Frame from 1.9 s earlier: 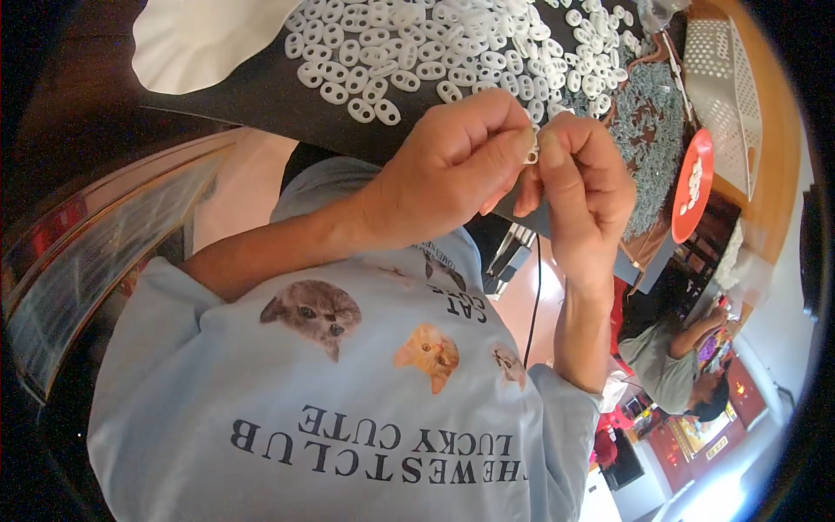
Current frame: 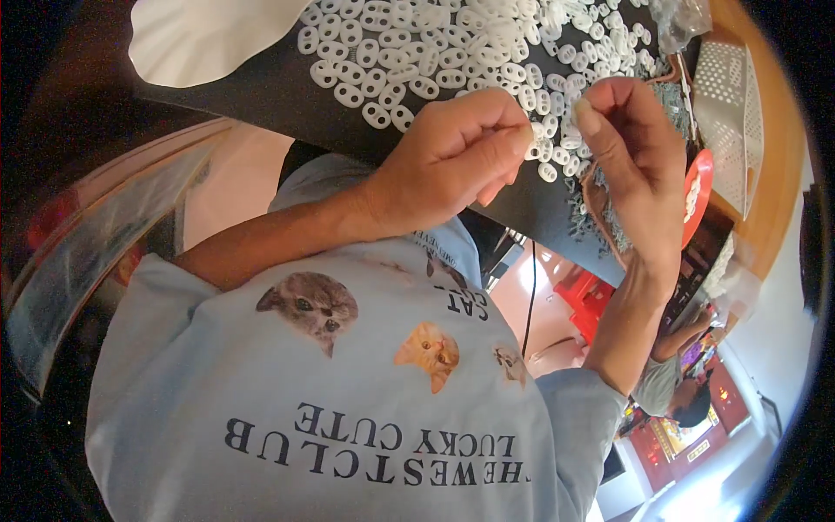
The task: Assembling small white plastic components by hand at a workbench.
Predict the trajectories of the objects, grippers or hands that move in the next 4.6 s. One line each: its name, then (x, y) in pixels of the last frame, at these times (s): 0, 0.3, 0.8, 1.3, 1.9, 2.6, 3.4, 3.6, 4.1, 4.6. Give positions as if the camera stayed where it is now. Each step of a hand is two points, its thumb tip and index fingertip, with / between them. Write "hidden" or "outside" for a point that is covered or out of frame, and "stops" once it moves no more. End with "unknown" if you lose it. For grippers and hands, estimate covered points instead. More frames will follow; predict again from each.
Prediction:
white two-hole oval plastic piece: (531, 136) (536, 146) (535, 145) (533, 144) (532, 150) (531, 156) (534, 155) (534, 155) (531, 179) (534, 184)
white two-hole oval plastic piece: (577, 115) (566, 141) (563, 151) (557, 149) (552, 150) (542, 151) (549, 150) (548, 151) (544, 174) (544, 179)
right hand: (586, 108)/(591, 107) (583, 137)/(573, 127) (577, 146)/(571, 134) (571, 145)/(571, 137) (566, 146)/(565, 136) (554, 149)/(551, 134) (565, 147)/(555, 144) (556, 153)/(553, 149) (521, 189)/(546, 162) (525, 193)/(552, 172)

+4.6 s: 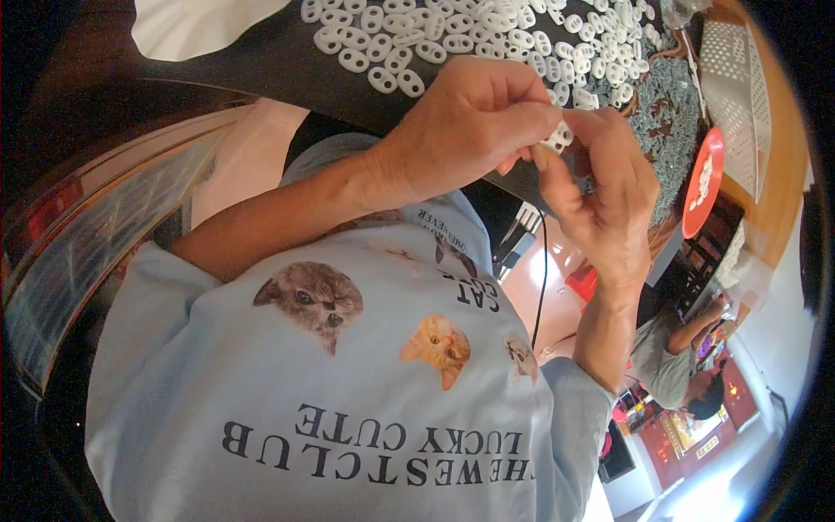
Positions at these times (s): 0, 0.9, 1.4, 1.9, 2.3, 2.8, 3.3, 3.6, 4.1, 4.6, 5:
white two-hole oval plastic piece: (552, 138) (557, 135) (556, 141) (557, 145) (553, 155) (550, 156) (553, 162) (557, 158) (713, 181) hidden hidden
white two-hole oval plastic piece: (561, 133) (563, 132) (562, 139) (562, 142) (562, 146) (561, 151) (561, 156) (563, 152) (715, 178) hidden hidden
left hand: (556, 121)/(539, 144) (559, 124)/(544, 141) (559, 125)/(544, 146) (557, 128)/(541, 151) (547, 136)/(525, 151) (544, 138)/(520, 152) (550, 143)/(527, 158) (553, 141)/(533, 158) unknown
right hand: (543, 150)/(569, 125) (544, 151)/(570, 121) (532, 158)/(565, 122) (530, 162)/(559, 128) (525, 161)/(553, 139) (512, 160)/(548, 146) (576, 161)/(566, 153) (573, 150)/(564, 152) (722, 188)/(713, 187) (661, 85)/(660, 68) (606, 35)/(599, 10)

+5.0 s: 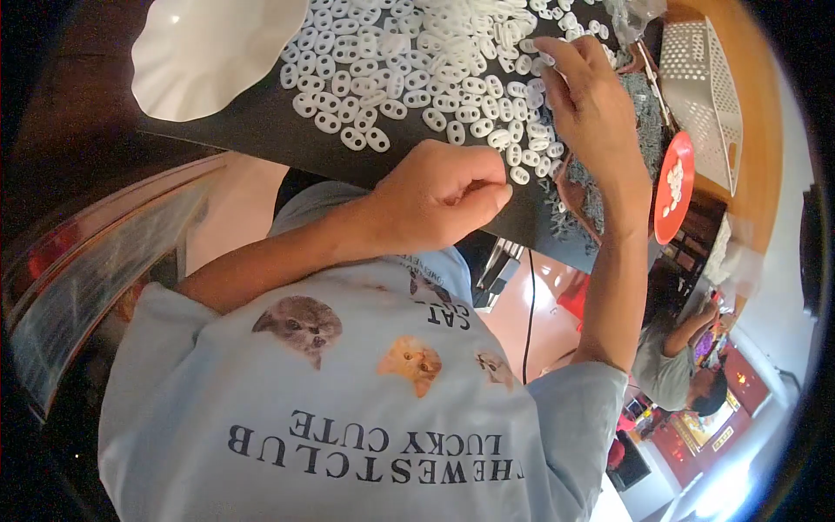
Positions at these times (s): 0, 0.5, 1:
white two-hole oval plastic piece: hidden (511, 57) (517, 144)
left hand: (500, 197)/(483, 203) (502, 200)/(483, 202) (505, 164)/(509, 171)
right hand: (554, 69)/(545, 45) (517, 63)/(526, 57) (529, 160)/(538, 149)

